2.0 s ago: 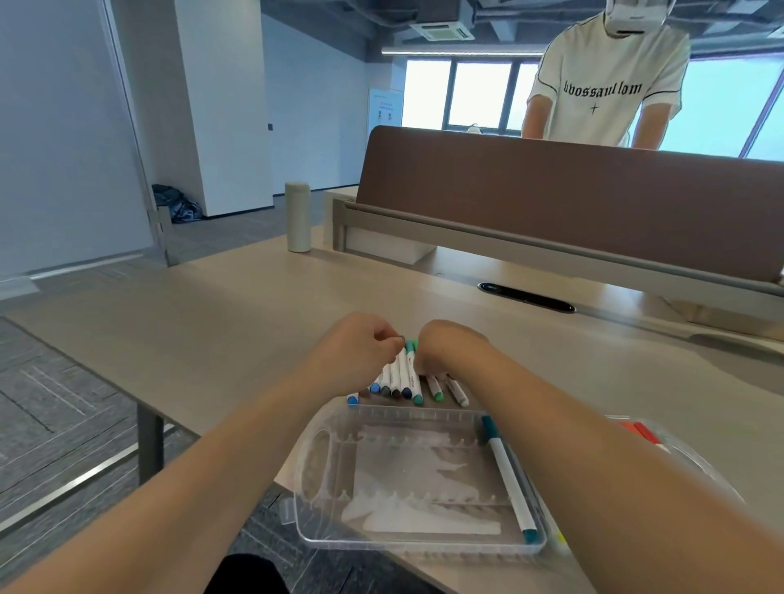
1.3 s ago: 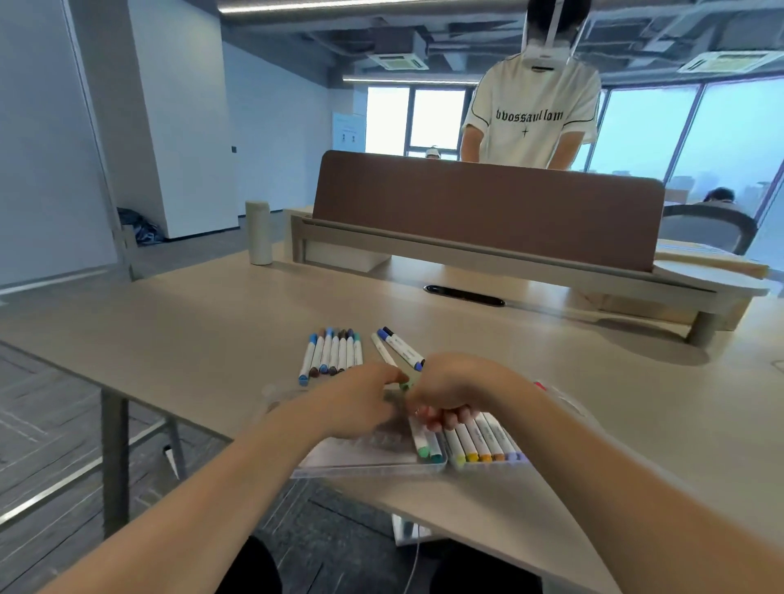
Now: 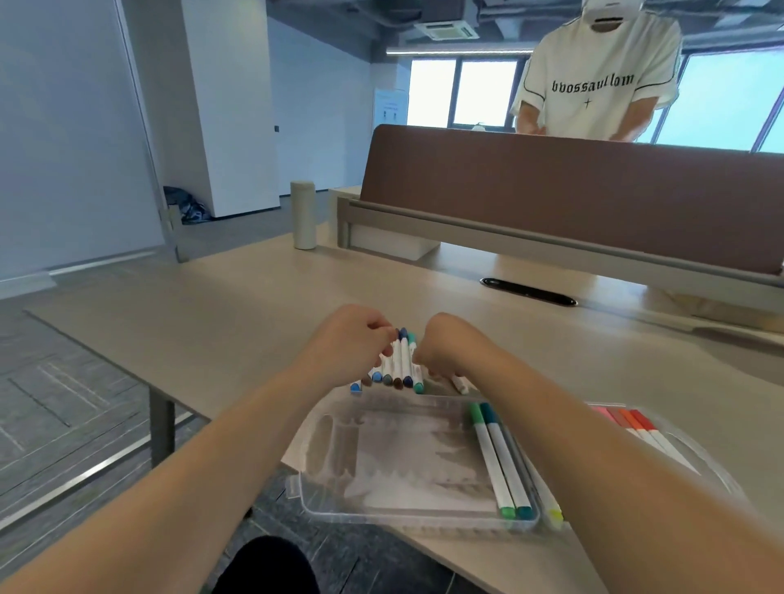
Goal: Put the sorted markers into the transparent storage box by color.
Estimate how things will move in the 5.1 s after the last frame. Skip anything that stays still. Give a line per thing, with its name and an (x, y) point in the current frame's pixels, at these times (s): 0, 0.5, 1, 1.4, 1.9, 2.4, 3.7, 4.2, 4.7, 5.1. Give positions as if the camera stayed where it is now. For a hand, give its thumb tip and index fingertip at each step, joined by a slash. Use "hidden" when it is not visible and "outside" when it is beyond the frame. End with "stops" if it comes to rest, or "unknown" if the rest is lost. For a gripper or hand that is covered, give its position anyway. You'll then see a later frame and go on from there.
mint-green-capped marker: (415, 364) (423, 366) (468, 441) (482, 470) stops
navy-capped marker: (405, 359) (405, 359) (405, 359) (405, 359) (405, 359) (405, 359) (451, 408) (467, 475) (465, 467) (464, 467)
left hand: (389, 327)/(396, 343) (382, 323)/(390, 338) (442, 405)/(453, 386) (479, 452)/(470, 452) (503, 491)/(479, 449) (461, 383)/(453, 392) (423, 384)/(442, 395) (486, 470)/(454, 456) (491, 490)/(459, 470) (431, 367)/(454, 378)
right hand: (425, 355)/(431, 360) (423, 361)/(430, 367) (465, 426)/(482, 441) (484, 443)/(514, 471) (475, 447)/(511, 467) (465, 392)/(486, 407) (451, 400)/(464, 418) (468, 444)/(493, 465) (462, 448)/(496, 465) (469, 376)/(479, 373)

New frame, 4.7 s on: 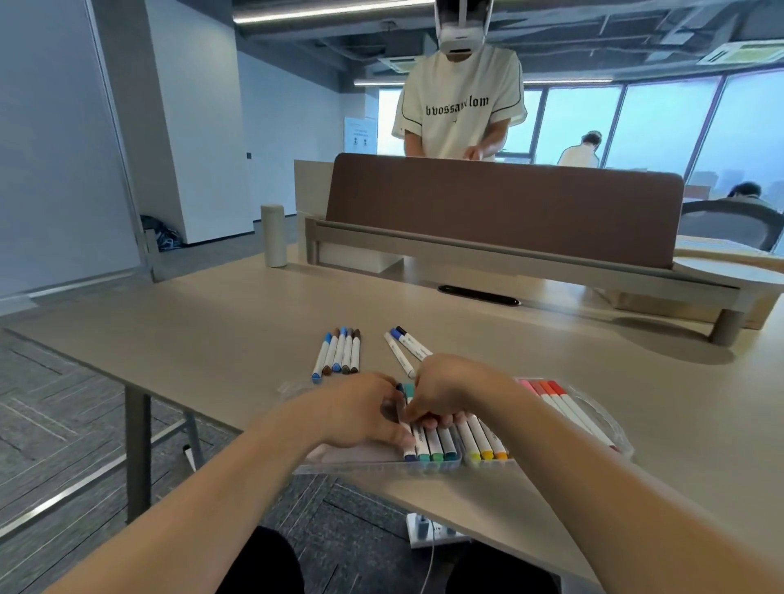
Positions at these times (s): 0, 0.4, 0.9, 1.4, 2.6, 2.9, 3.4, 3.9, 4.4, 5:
royal-blue-capped marker: (408, 344) (408, 344) (408, 344) (403, 349) (395, 427) stops
blue-capped marker: (322, 358) (322, 358) (322, 358) (322, 358) (322, 358) (322, 358) (326, 369) (321, 348) (378, 403) (385, 427)
left hand: (423, 438)/(403, 432) (381, 353)/(401, 361) (383, 333)/(398, 342) (379, 342)/(387, 343) (412, 439)/(383, 426) (373, 367)/(376, 364) (293, 318)/(303, 327) (288, 328)/(295, 338) (350, 392)/(363, 371) (393, 436)/(376, 417)
right hand: (405, 413)/(428, 420) (416, 361)/(425, 358) (422, 348)/(422, 345) (400, 350)/(414, 352) (391, 418)/(417, 424) (385, 384)/(403, 392) (315, 347)/(325, 344) (311, 343)/(317, 345) (377, 397)/(387, 410) (385, 412)/(403, 424)

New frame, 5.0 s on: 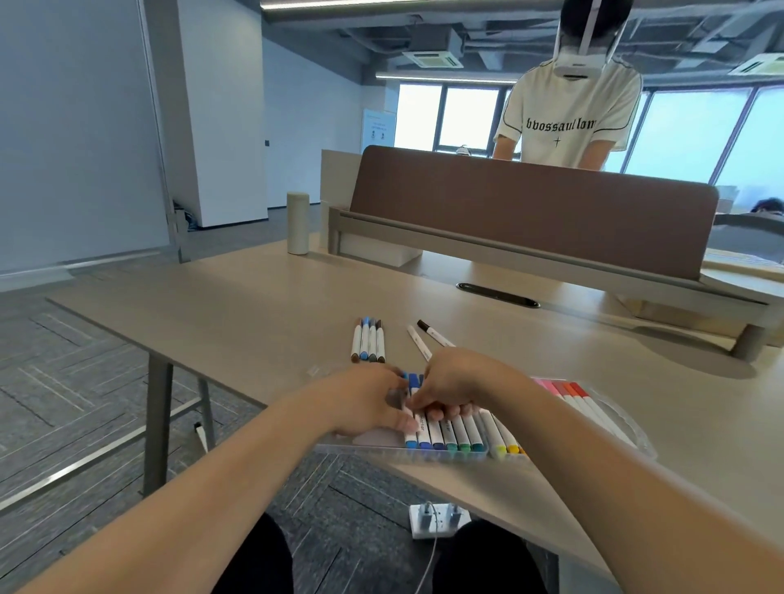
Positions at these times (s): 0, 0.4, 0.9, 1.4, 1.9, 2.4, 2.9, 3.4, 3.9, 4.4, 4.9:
light-blue-capped marker: (365, 339) (365, 339) (365, 339) (357, 335) (381, 348) (400, 412) (399, 412) (395, 417) stops
dark-brown-capped marker: (381, 342) (381, 342) (381, 342) (381, 342) (381, 342) (381, 342) (381, 342) (381, 342) (386, 341) (386, 360) (385, 411)
left hand: (421, 425)/(401, 406) (399, 368)/(396, 360) (335, 319)/(349, 325) (330, 315)/(337, 324) (363, 345)/(370, 348) (404, 403)/(389, 402) (414, 423)/(411, 391) (373, 338)/(376, 349) (372, 319)/(378, 332) (359, 350)/(376, 342) (385, 399)/(387, 401)
right hand: (412, 401)/(432, 414) (400, 378)/(417, 394) (375, 331)/(377, 336) (365, 338)/(365, 342) (389, 352)/(393, 368) (397, 392)/(428, 413) (403, 404)/(426, 410) (403, 354)/(411, 364) (383, 340)/(390, 345) (387, 366)/(398, 375) (397, 383)/(414, 405)

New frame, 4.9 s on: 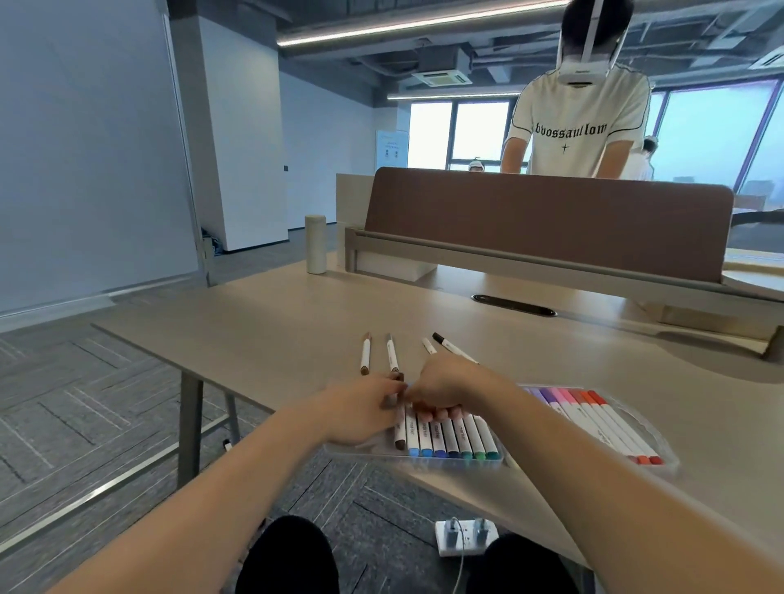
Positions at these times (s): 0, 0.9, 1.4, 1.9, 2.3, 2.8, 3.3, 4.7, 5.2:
brown-capped marker: (365, 354) (365, 354) (360, 360) (378, 374) (389, 425) (389, 428) stops
gray-capped marker: (392, 355) (392, 355) (392, 355) (392, 355) (392, 355) (392, 355) (392, 355) (369, 421) (374, 426)
left hand: (401, 410)/(403, 412) (364, 358)/(370, 363) (332, 344)/(341, 349) (358, 375)/(370, 356) (378, 403)/(390, 394) (398, 430)/(396, 396) (382, 347)/(382, 353) (393, 429)/(391, 415) (393, 438)/(391, 408)
right hand: (412, 395)/(428, 415) (394, 381)/(406, 385) (367, 358)/(367, 355) (378, 372)/(387, 384) (391, 400)/(409, 418) (386, 404)/(410, 410) (390, 361)/(405, 366) (380, 401)/(402, 417) (385, 406)/(407, 414)

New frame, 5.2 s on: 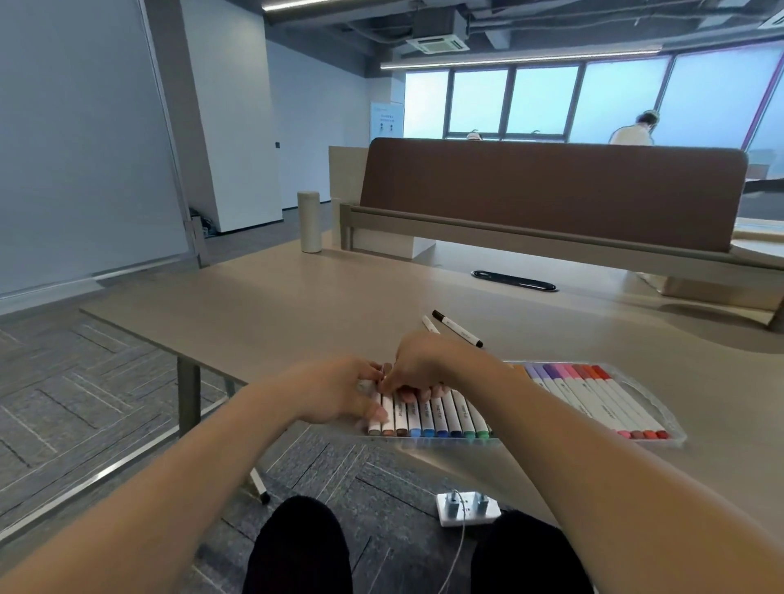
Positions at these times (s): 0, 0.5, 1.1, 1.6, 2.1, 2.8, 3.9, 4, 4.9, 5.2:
pale-gray-capped marker: (431, 326) (431, 326) (422, 334) (365, 399) (362, 406) (365, 395) stops
black-capped marker: (457, 328) (457, 328) (457, 328) (457, 328) (457, 328) (447, 313) (431, 328) (408, 342) (348, 405) (347, 392)
left hand: (395, 419)/(392, 388) (410, 333)/(420, 332) (394, 330)/(401, 323) (352, 376)/(373, 367) (372, 406)/(374, 400) (411, 331)/(425, 317) (398, 328)/(403, 314) (378, 332)/(387, 316) (363, 402)/(368, 385) (362, 385)/(371, 371)
right hand: (385, 386)/(409, 395) (439, 337)/(452, 336) (412, 331)/(429, 338) (366, 382)/(385, 407) (369, 394)/(393, 401) (452, 340)/(459, 336) (426, 324)/(436, 326) (404, 333)/(413, 342) (357, 385)/(376, 393) (357, 374)/(374, 384)

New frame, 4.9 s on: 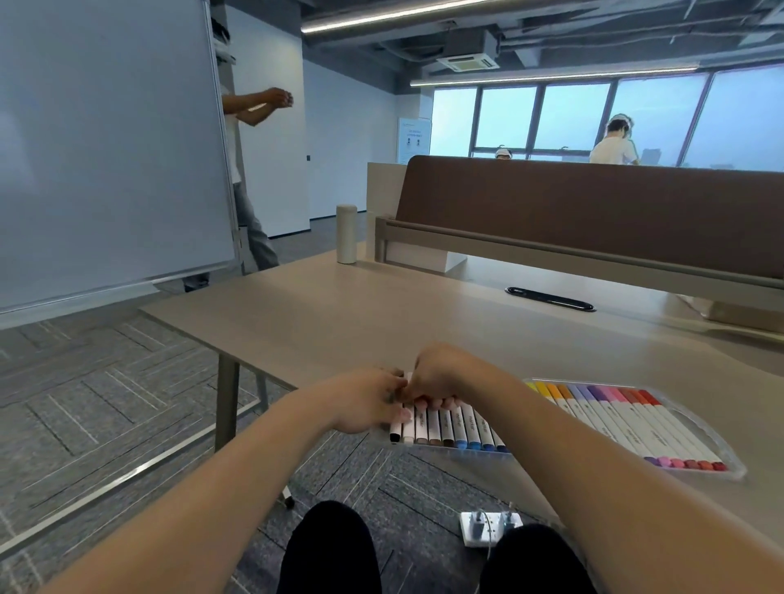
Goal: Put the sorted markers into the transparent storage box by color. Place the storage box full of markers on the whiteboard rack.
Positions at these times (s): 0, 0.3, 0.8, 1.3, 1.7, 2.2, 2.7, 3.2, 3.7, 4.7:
transparent plastic storage box: (521, 419) (521, 419) (521, 419) (538, 411) (563, 410) (544, 390) (443, 387) (443, 395) (445, 358) (428, 318)
black-capped marker: (397, 414) (395, 402) (411, 383) (411, 383) (411, 383) hidden hidden hidden hidden hidden
left hand: (408, 412)/(410, 396) (405, 395)/(413, 383) (506, 386)/(501, 370) (643, 439)/(626, 413) (722, 365)/(674, 358) (549, 254)/(525, 251) (367, 349)/(364, 369) (373, 368)/(360, 389) (385, 298)/(381, 316) (398, 227)/(401, 260)
right hand: (401, 395)/(421, 404) (401, 384)/(418, 395) (526, 364)/(539, 377) (692, 423)/(703, 433) (723, 316)/(701, 352) (564, 257)/(542, 294) (432, 339)/(433, 363) (405, 357)/(407, 374) (425, 284)/(442, 286) (458, 253)/(472, 254)

